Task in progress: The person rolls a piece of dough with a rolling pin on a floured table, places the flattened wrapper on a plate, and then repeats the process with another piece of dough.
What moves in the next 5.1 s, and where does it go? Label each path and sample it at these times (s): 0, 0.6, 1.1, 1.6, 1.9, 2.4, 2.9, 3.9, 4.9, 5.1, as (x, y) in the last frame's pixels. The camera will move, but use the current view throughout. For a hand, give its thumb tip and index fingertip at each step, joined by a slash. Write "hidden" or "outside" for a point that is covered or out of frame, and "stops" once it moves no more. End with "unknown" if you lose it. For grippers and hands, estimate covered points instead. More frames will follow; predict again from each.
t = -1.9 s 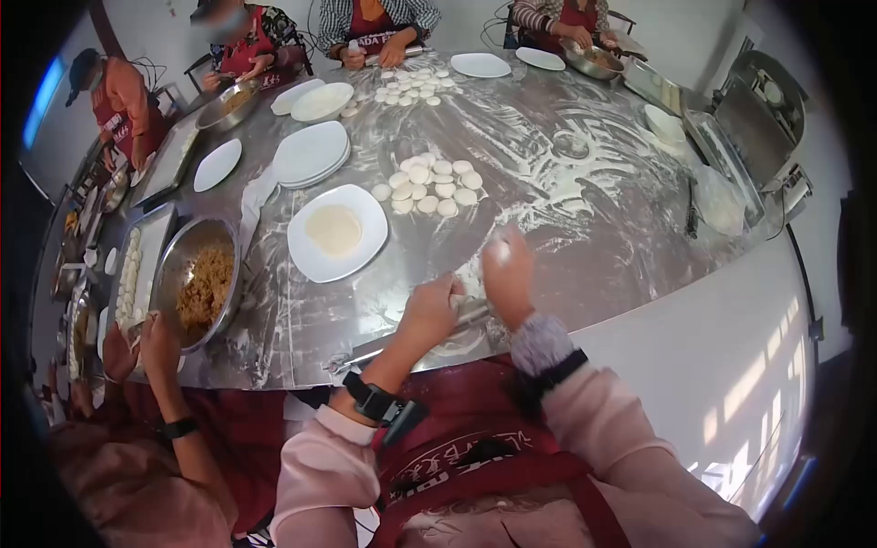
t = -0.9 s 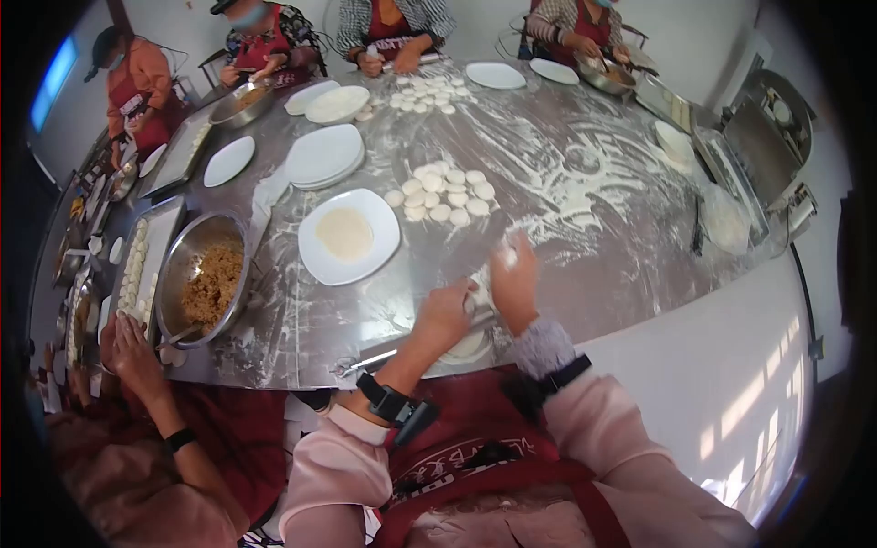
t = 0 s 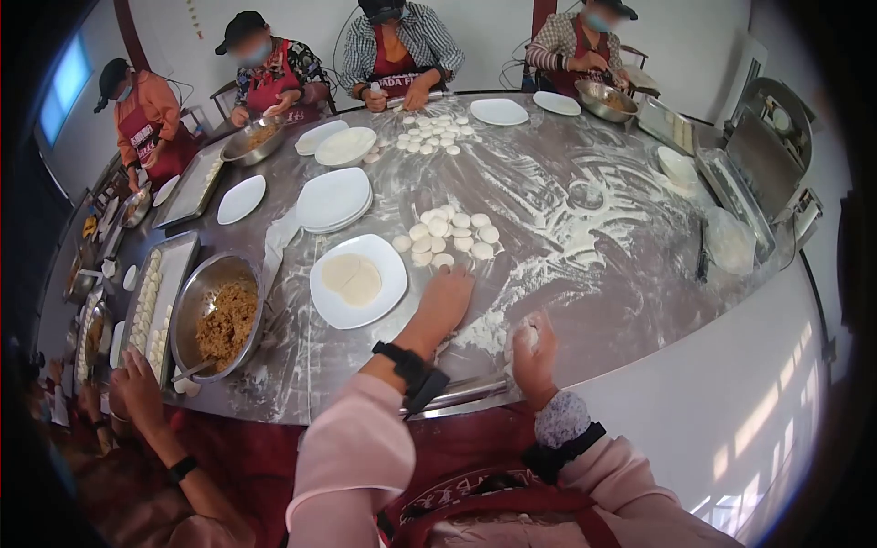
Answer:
steel rolling pin with handle: (452, 396) (448, 404) (451, 402) (454, 391) (451, 384) (451, 397) (450, 399) (443, 394) (431, 386) (439, 388)
round piece of dough: (459, 269) (464, 371) (469, 371) (475, 367) (474, 360) (470, 366) (469, 370) (467, 368) (472, 359) (471, 360)
left hand: (462, 291)/(468, 282) (465, 364)/(462, 358) (461, 362)/(457, 358) (461, 363)/(458, 357) (461, 347)/(460, 343) (460, 351)/(460, 346) (454, 355)/(458, 350) (453, 356)/(460, 348) (459, 350)/(464, 341) (462, 350)/(463, 346)
right hand: (519, 327)/(522, 324) (523, 341)/(524, 341) (522, 342)/(525, 339) (513, 325)/(518, 322) (511, 317)/(515, 313) (517, 329)/(521, 328) (519, 335)/(522, 336) (517, 324)/(519, 321) (503, 299)/(506, 296) (508, 311)/(514, 307)

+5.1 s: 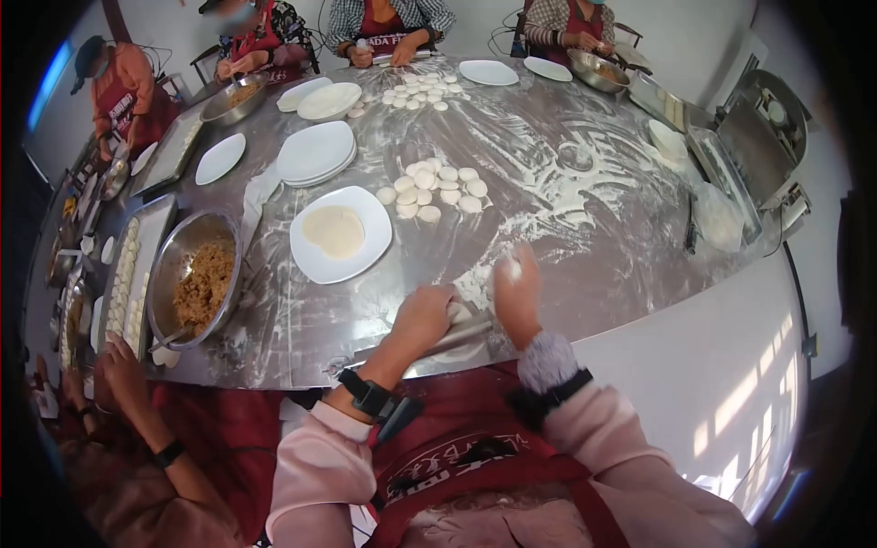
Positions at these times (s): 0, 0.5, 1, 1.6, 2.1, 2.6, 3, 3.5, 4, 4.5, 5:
steel rolling pin with handle: (428, 344) (431, 352) (426, 361) (431, 362) (449, 353) (438, 356) (416, 332) (413, 329) (421, 334) (425, 341) (435, 351)
round piece of dough: (459, 316) (458, 321) (457, 328) (380, 258) (343, 232) stops
round piece of dough: (429, 214) (429, 214) (429, 214) (429, 214) (432, 219) (448, 323) (465, 299) (466, 299) (459, 304) (464, 310) (464, 321)
left hand: (450, 304)/(451, 300) (449, 308)/(450, 304) (453, 318)/(449, 311) (362, 253)/(349, 229) (440, 234)/(437, 230) (450, 319)/(450, 310) (465, 298)/(461, 295) (461, 294)/(460, 291) (456, 303)/(455, 296) (458, 298)/(459, 293) (456, 305)/(456, 300)
right hand: (501, 262)/(506, 258) (509, 279)/(514, 273) (514, 284)/(520, 275) (520, 292)/(522, 289) (514, 281)/(517, 276) (517, 283)/(517, 286) (484, 236)/(491, 236) (481, 236)/(489, 231) (496, 248)/(499, 242) (504, 262)/(510, 261) (508, 277)/(512, 271)

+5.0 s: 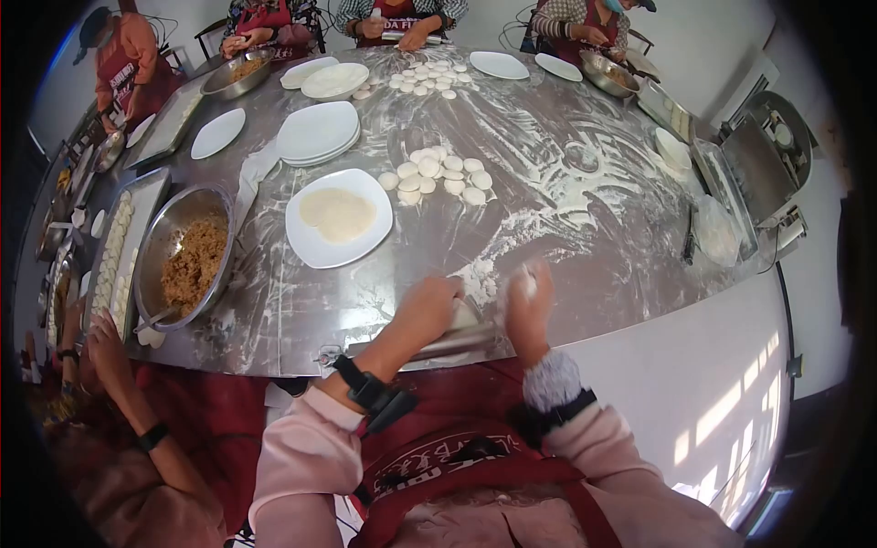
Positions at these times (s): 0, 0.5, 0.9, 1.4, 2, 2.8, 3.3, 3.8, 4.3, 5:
round piece of dough: (462, 315) (459, 320) (460, 311) (459, 309) (453, 313) (456, 311) (455, 313) (452, 310) (338, 190) (338, 190)
round piece of dough: (474, 196) (474, 196) (474, 196) (474, 196) (474, 196) (474, 196) (474, 196) (474, 196) (474, 196) (429, 302)
left hand: (456, 299)/(456, 294) (451, 305)/(453, 297) (454, 299)/(456, 296) (452, 297)/(457, 290) (443, 300)/(445, 295) (446, 296)/(446, 291) (446, 297)/(447, 286) (449, 303)/(452, 287) (459, 202)/(466, 185) (427, 302)/(436, 294)

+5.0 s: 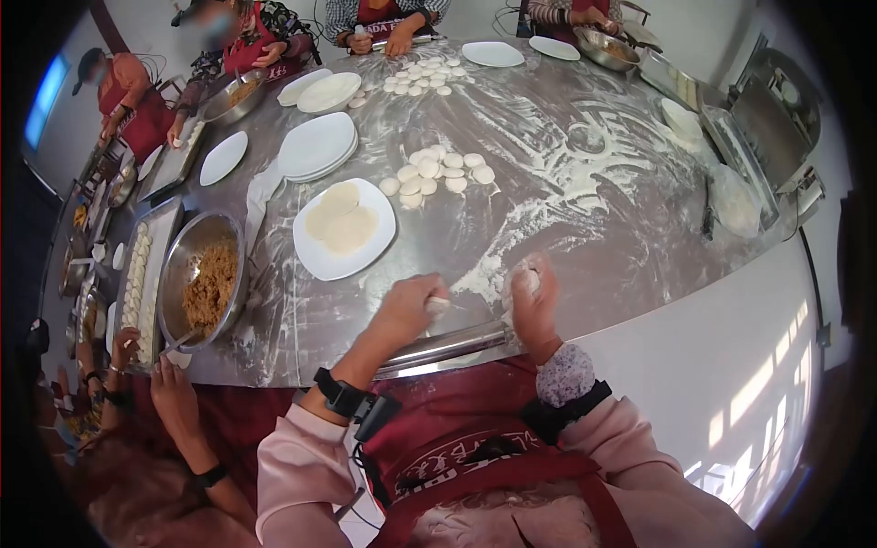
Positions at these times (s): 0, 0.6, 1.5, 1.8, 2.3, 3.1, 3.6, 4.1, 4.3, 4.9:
steel rolling pin with handle: (438, 349) (427, 331) (424, 330) (424, 331) (417, 326) (441, 345) (431, 335) (423, 333) (430, 336) (442, 354)
round piece of dough: (437, 304) (466, 303) (467, 296) (465, 298) (466, 296) (469, 314) (470, 305) (466, 303) (469, 305) (461, 315)
left hand: (433, 305)/(441, 297) (462, 292)/(462, 287) (467, 291)/(462, 283) (462, 295)/(460, 290) (460, 287)/(458, 281) (453, 306)/(460, 297) (461, 298)/(466, 289) (453, 297)/(459, 285) (452, 291)/(458, 282) (449, 299)/(452, 289)
right hand: (515, 271)/(518, 273) (501, 243)/(506, 239) (497, 240)/(503, 233) (493, 235)/(496, 228) (491, 230)/(496, 228) (513, 272)/(518, 266) (502, 250)/(508, 246) (497, 241)/(503, 237) (504, 250)/(510, 243) (516, 274)/(522, 271)

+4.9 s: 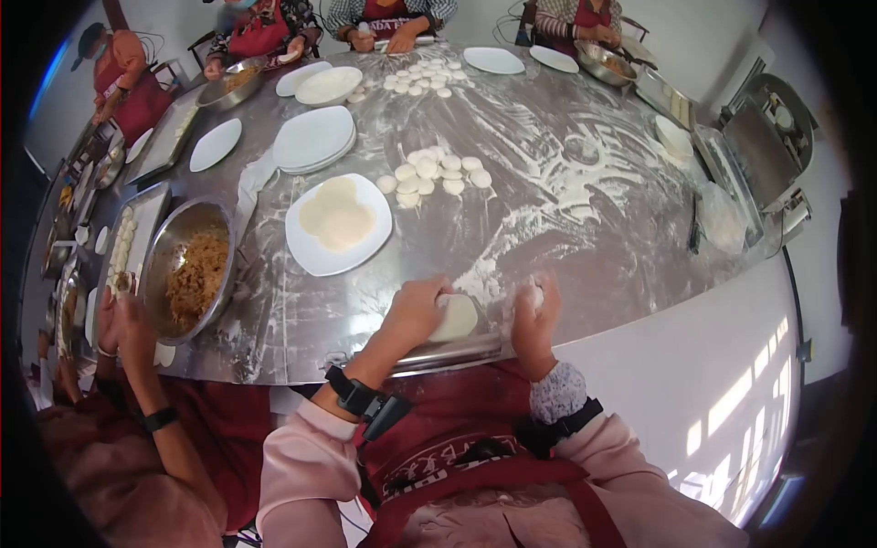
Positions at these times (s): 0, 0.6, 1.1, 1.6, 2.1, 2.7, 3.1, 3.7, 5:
steel rolling pin with handle: (438, 355) (423, 339) (422, 339) (425, 352) (443, 346) (431, 352) (439, 358) (438, 348) (441, 356)
round piece of dough: (455, 316) (462, 308) (462, 308) (358, 234) (342, 224) stops
round piece of dough: (408, 200) (408, 200) (408, 200) (408, 200) (409, 195) (436, 302) (453, 323) (462, 321) (453, 325)
round piece of dough: hidden hidden hidden hidden hidden (413, 313) (414, 303) (416, 289) (416, 289)
left hand: (445, 300)/(448, 291) (459, 302)/(463, 291) (456, 306)/(463, 293) (339, 232)/(328, 209) (430, 225)/(430, 205) (409, 312)/(406, 304) (448, 314)/(450, 306) (452, 313)/(449, 309) (443, 303)/(444, 299)
right hand: (516, 278)/(521, 275) (501, 253)/(505, 251) (503, 251)/(509, 245) (514, 281)/(515, 280) (516, 273)/(518, 270) (518, 277)/(520, 278) (524, 293)/(525, 293) (513, 279)/(518, 276) (515, 286)/(518, 281)

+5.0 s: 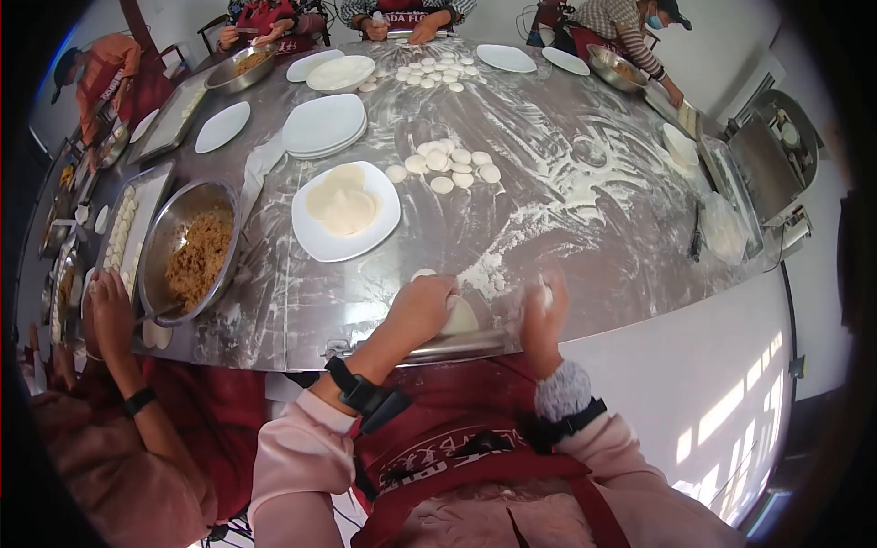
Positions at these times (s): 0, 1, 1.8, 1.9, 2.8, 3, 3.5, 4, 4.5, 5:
steel rolling pin with handle: (445, 348) (445, 348) (432, 328) (444, 345) (445, 343) (428, 325) (430, 330) (424, 331) (427, 343) (442, 340)
round piece of dough: (459, 316) (457, 312) (467, 301) (459, 311) (462, 312) (470, 298) (470, 305) (466, 328) (360, 219) (359, 217)
round piece of dough: (423, 277) (423, 277) (423, 277) (423, 277) (423, 277) (423, 277) (423, 277) (423, 277) (423, 277) (462, 302)
left hand: (449, 295)/(450, 291) (448, 295)/(453, 286) (459, 288)/(465, 282) (447, 291)/(452, 284) (455, 294)/(457, 287) (462, 289)/(464, 278) (466, 294)/(467, 283) (471, 301)/(473, 289) (353, 231)/(348, 215) (459, 297)/(466, 289)
right hand: (523, 280)/(526, 276) (522, 274)/(527, 272) (513, 244)/(520, 240) (522, 278)/(526, 274) (523, 280)/(529, 274) (509, 241)/(516, 238) (510, 242)/(515, 235) (513, 254)/(516, 252) (524, 270)/(525, 268) (525, 270)/(529, 269)

